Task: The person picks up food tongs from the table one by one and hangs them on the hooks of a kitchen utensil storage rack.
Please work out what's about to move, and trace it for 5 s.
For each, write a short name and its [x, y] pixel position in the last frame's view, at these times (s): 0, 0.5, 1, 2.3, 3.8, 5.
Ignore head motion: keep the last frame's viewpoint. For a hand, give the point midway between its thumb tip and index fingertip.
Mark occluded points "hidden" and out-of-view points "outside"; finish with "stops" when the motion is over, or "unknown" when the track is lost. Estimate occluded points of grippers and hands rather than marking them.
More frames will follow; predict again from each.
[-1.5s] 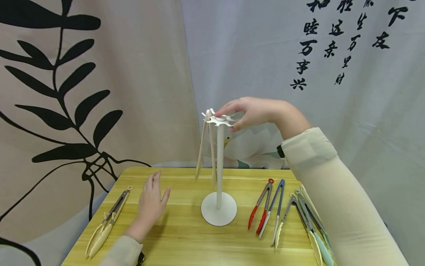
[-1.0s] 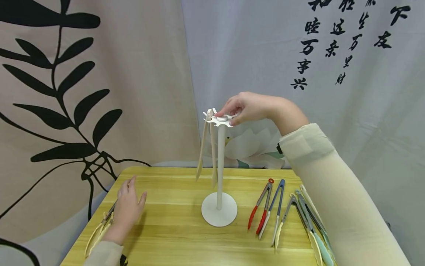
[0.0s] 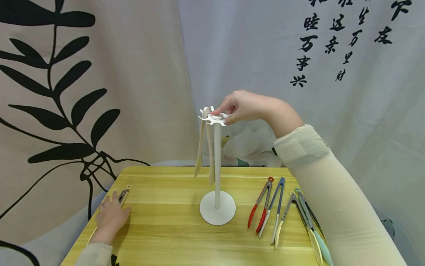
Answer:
cream and steel tongs: [121, 199] [121, 199] [116, 208] [114, 211] [127, 194] [153, 172]
left hand: [118, 199] [111, 206] [110, 212] [108, 216] [126, 192] [150, 172]

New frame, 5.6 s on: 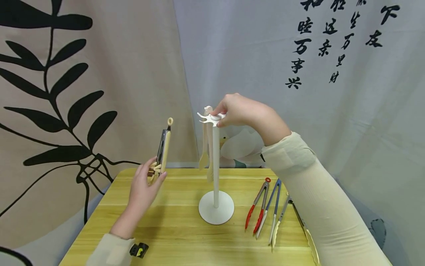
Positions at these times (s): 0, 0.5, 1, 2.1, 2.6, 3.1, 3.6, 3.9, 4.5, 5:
cream and steel tongs: [162, 158] [169, 152] [179, 150] [182, 151] [183, 152] [186, 153] [192, 155] [200, 153] [203, 154] [204, 155]
left hand: [158, 165] [166, 159] [174, 156] [177, 158] [179, 157] [182, 159] [189, 160] [198, 161] stops

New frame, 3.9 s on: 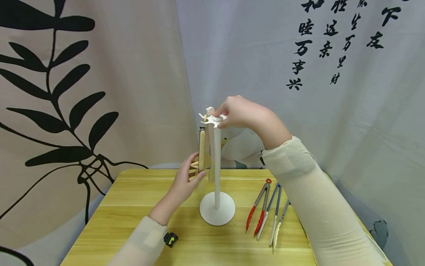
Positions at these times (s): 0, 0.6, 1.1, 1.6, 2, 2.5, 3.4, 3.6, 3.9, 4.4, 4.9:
cream and steel tongs: [201, 154] [204, 154] [205, 154] [198, 164] stops
left hand: [199, 161] [201, 161] [202, 161] [195, 148] [190, 127] [212, 109] [227, 119] [225, 120] [224, 122] [221, 121] [220, 122]
right hand: [212, 122] [211, 122] [211, 121] [212, 121] [228, 117] [251, 138] [253, 178] [254, 183] [255, 188] [257, 190] [256, 194]

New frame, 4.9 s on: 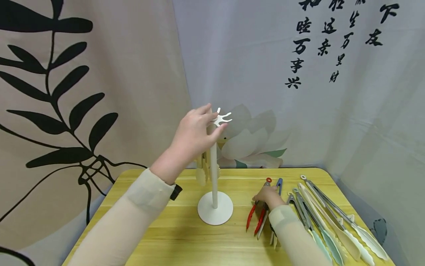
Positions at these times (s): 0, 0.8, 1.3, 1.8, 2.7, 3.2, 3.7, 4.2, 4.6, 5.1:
red silicone tongs: [258, 207] [257, 206] [256, 206] [256, 203] [255, 190] [255, 183] [254, 176] [250, 170] [248, 167] [245, 162]
left hand: [218, 121] [217, 122] [216, 123] [216, 123] [215, 123] [213, 123] [212, 123] stops
right hand: [256, 194] [252, 202] [252, 201] [253, 195] [253, 175] [252, 170] [252, 166] [247, 161] [246, 158] [242, 154]

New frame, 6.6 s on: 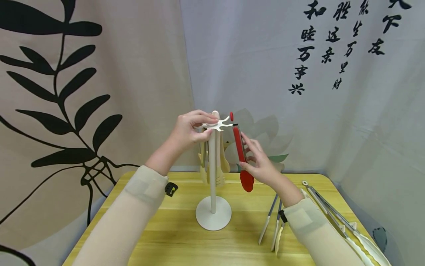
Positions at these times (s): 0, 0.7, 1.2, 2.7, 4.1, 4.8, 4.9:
red silicone tongs: [241, 153] [239, 154] [236, 156] [228, 158] [224, 154] stops
right hand: [236, 148] [233, 149] [230, 150] [224, 156] [242, 174] [264, 196] [265, 197]

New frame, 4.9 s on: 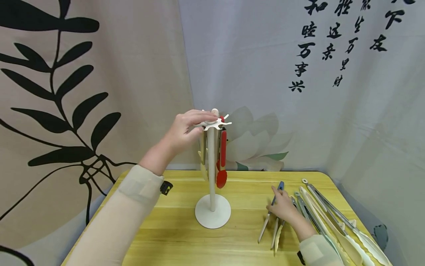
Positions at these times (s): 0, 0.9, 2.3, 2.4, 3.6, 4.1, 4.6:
blue tongs with gray tips: [272, 214] [272, 214] [272, 211] [271, 211] [269, 207] [269, 200] [264, 191]
right hand: [265, 196] [270, 199] [266, 204] [266, 202] [263, 199] [262, 190] [258, 183]

